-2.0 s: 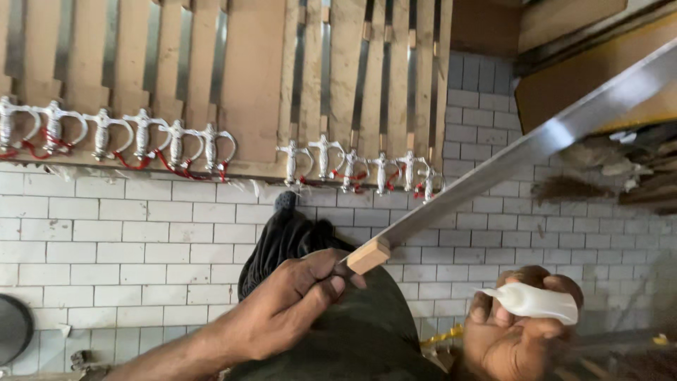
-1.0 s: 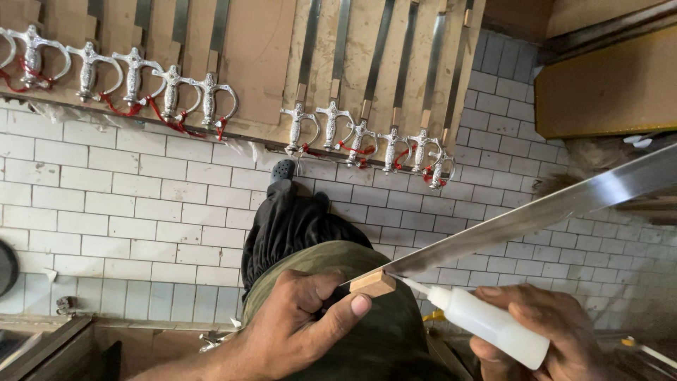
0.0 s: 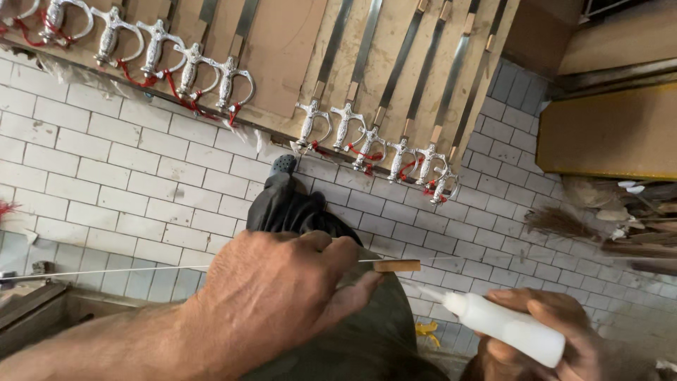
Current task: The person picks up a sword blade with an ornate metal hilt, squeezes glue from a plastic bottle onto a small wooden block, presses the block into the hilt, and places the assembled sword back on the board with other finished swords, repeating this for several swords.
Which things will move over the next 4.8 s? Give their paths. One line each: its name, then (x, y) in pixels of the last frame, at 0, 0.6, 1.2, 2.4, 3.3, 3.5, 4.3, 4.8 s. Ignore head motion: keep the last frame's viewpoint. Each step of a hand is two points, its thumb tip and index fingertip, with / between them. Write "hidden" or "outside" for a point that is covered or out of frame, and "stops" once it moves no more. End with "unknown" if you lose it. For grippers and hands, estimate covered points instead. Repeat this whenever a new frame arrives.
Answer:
white plastic glue bottle: (506, 326) (489, 308) (542, 307) (525, 313) (421, 310) (448, 314) (534, 309) (407, 254)
sword with ornate silver hilt: (307, 262) (315, 266) (353, 255) (345, 287) (345, 271) (335, 267) (361, 95) (397, 81)
left hand: (367, 287)/(330, 267) (380, 288)/(335, 269) (377, 264)/(342, 287) (383, 258)/(348, 307) (381, 255)/(385, 275) (376, 233)/(382, 245) (353, 141)/(361, 151) (229, 244)/(269, 217)
right hand: (501, 348)/(525, 310) (481, 330)/(510, 287) (554, 329)/(583, 292) (521, 329)/(555, 296) (423, 332)/(427, 317) (464, 325)/(464, 292) (541, 327)/(556, 310) (409, 281)/(440, 232)

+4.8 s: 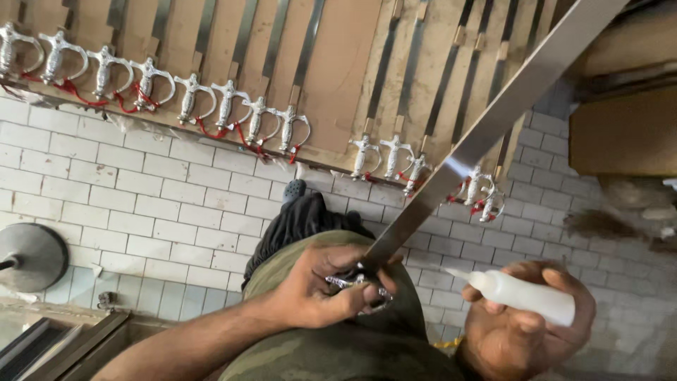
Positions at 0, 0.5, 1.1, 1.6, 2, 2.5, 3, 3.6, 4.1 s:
white plastic glue bottle: (523, 297) (465, 232) (511, 228) (579, 211) (586, 201) (552, 201) (490, 175) (468, 141) (429, 100)
sword with ornate silver hilt: (481, 140) (305, 47) (328, 52) (347, 43) (347, 41) (346, 27) stops
sword with ornate silver hilt: (309, 42) (309, 42) (309, 42) (309, 42) (309, 42) (309, 42) (318, 18) outside outside
left hand: (369, 295)/(391, 268) (256, 173)/(278, 170) (311, 107)/(322, 115) (351, 102)/(340, 108) (349, 109)/(340, 99) (303, 110)/(291, 95) (299, 104)/(294, 77) (287, 106)/(300, 77) (252, 73)/(276, 64)
right hand: (534, 323)/(548, 276) (472, 249)/(485, 227) (523, 242)/(523, 227) (598, 224)/(591, 209) (602, 213)/(595, 199) (566, 216)/(560, 199) (503, 187)/(498, 175) (479, 156)/(480, 136) (442, 112)/(462, 75)

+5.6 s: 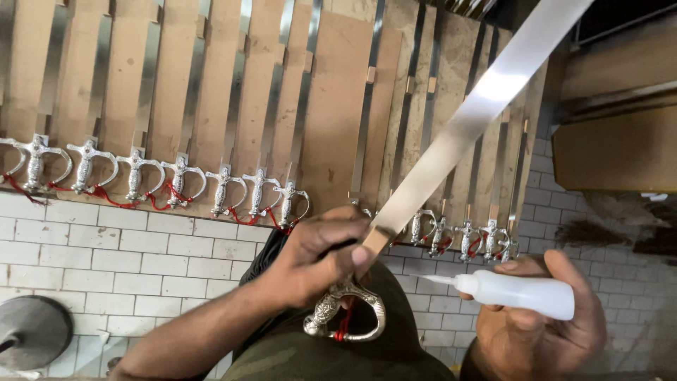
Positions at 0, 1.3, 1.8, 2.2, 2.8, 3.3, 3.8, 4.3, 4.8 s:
white plastic glue bottle: (516, 293) (564, 297) (501, 297) (527, 277) (540, 333) (452, 313) (505, 233) (448, 164) (529, 230)
sword with ornate silver hilt: (465, 127) (530, 174) (544, 214) (547, 211) (465, 141) (441, 121) (426, 122) (440, 138) (387, 193)
left hand: (366, 254)/(371, 262) (383, 315)/(399, 296) (403, 352)/(419, 318) (404, 345)/(420, 318) (415, 299)/(430, 210) (411, 288)/(401, 199) (374, 233)/(384, 204) (312, 234)/(327, 210) (346, 215)/(346, 221)
right hand: (528, 320)/(553, 260) (570, 323)/(606, 260) (511, 319)/(536, 248) (517, 288)/(560, 229) (585, 336)/(565, 302) (433, 328)/(477, 312) (514, 259)/(509, 223) (472, 177)/(456, 151) (543, 254)/(529, 222)

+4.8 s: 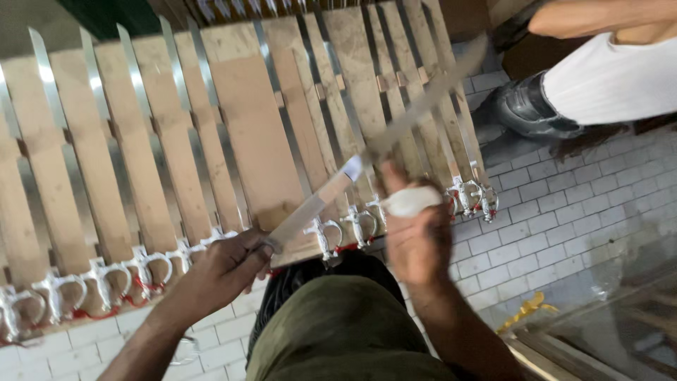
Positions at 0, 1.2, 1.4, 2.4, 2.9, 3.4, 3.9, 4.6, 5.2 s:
white plastic glue bottle: (410, 201) (594, 288) (567, 310) (579, 308) (584, 295) (582, 309) (566, 330) (581, 324) (565, 309)
sword with ornate silver hilt: (312, 208) (362, 326) (372, 332) (380, 343) (472, 287) (477, 288) (474, 288) (468, 284) (441, 350)
left hand: (264, 253)/(272, 255) (451, 315)/(420, 316) (464, 332)/(434, 326) (468, 342)/(440, 339) (472, 335)/(456, 326) (465, 334)/(452, 359) (461, 338)/(450, 365) (456, 330)/(444, 355) (465, 318)/(463, 367)
right hand: (429, 219)/(410, 192) (615, 297)/(600, 273) (576, 324)/(578, 289) (585, 332)/(590, 289) (611, 316)/(593, 281) (596, 328)/(601, 292) (561, 344)/(579, 310) (584, 346)/(591, 302) (582, 328)/(575, 279)

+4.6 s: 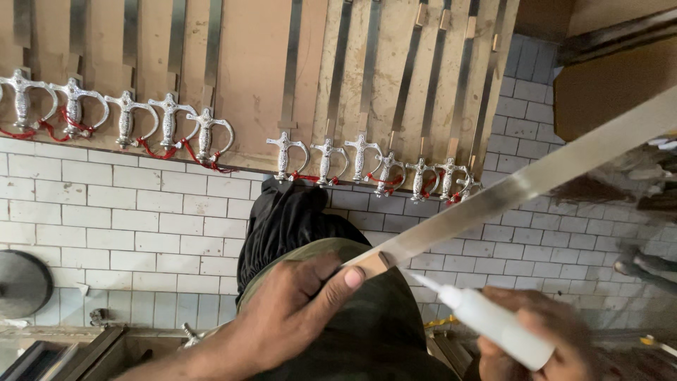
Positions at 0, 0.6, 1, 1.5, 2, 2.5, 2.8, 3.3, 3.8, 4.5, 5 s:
white plastic glue bottle: (496, 326) (487, 303) (477, 297) (496, 328) (381, 308) (419, 308) (472, 292) (475, 328) (398, 263) (450, 248) (504, 255)
sword with ornate silver hilt: (402, 248) (349, 292) (353, 291) (342, 282) (326, 274) (270, 225) (202, 92) (259, 38) (256, 29) stops
left hand: (353, 273)/(332, 298) (371, 266)/(345, 317) (365, 268)/(344, 320) (345, 270)/(352, 290) (331, 272)/(347, 264) (290, 192)/(301, 206) (201, 33)/(216, 32) outside (268, 20)/outside (291, 115)/(283, 104) (269, 111)/(274, 98)
right hand: (486, 350)/(520, 307) (495, 328)/(516, 276) (476, 309)/(505, 272) (510, 332)/(538, 297) (370, 320)/(376, 323) (418, 323)/(452, 297) (474, 311)/(493, 292) (430, 289)/(407, 316) (394, 283)/(413, 266) (464, 267)/(459, 250) (518, 272)/(513, 252)

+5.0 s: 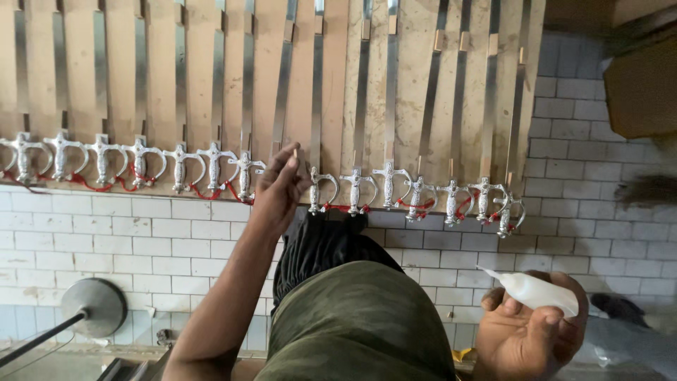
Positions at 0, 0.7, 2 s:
white plastic glue bottle: (537, 293) (530, 290) (262, 159)
small wooden block: (299, 163) (364, 254) (24, 321)
left hand: (295, 158)/(299, 145) (362, 280)/(362, 230) (40, 330)/(14, 304)
right hand: (554, 313)/(548, 289) (550, 313)/(542, 283) (258, 151)/(266, 145)

